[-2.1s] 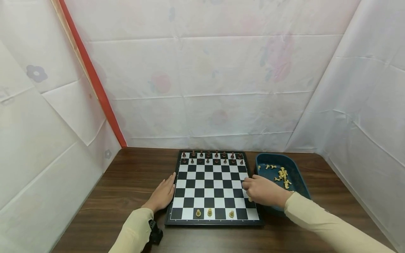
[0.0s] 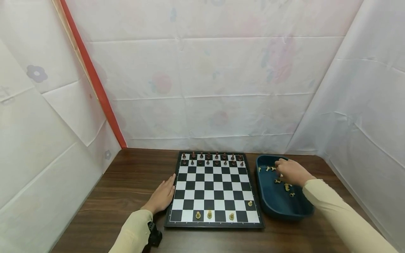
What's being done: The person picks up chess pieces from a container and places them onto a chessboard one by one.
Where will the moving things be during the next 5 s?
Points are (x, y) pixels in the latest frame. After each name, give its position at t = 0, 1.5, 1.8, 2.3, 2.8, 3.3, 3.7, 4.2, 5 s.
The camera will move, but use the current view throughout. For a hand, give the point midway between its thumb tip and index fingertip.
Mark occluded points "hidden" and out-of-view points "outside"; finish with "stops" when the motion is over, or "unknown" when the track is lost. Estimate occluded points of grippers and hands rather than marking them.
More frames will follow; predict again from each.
cream chess pawn: hidden hidden hidden hidden hidden hidden (262, 178) (248, 189) hidden
right hand: (275, 180) (270, 179) (273, 180) (275, 182) (273, 182) (267, 177) (257, 179) (243, 189) (231, 202)

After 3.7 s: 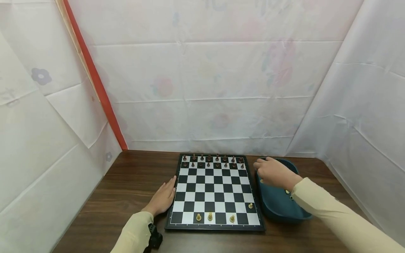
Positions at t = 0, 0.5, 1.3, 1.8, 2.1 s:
cream chess pawn: (262, 181) (248, 191) hidden hidden (241, 205)
right hand: (258, 181) (244, 191) (232, 204) (232, 204) (236, 205)

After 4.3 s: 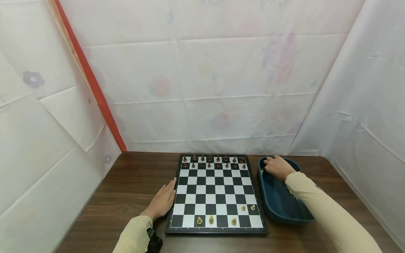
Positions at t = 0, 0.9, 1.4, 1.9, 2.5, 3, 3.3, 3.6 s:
right hand: (265, 173) (265, 174) (264, 179) (267, 180) (260, 181) (259, 180) (252, 183) (244, 188)

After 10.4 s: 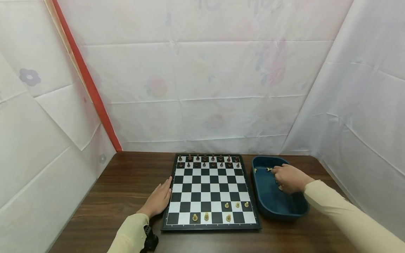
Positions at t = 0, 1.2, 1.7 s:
cream chess pawn: (280, 188) (253, 181) (238, 184)
right hand: (275, 186) (249, 180) (234, 184)

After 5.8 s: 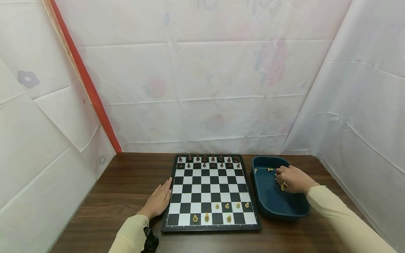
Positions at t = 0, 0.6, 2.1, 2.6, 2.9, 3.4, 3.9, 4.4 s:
cream chess piece: hidden hidden (280, 184) (277, 181) (266, 182) (256, 189) (249, 197) (242, 212)
right hand: (277, 186) (278, 188) (277, 185) (268, 184) (262, 185) (252, 190) (244, 201) (237, 213)

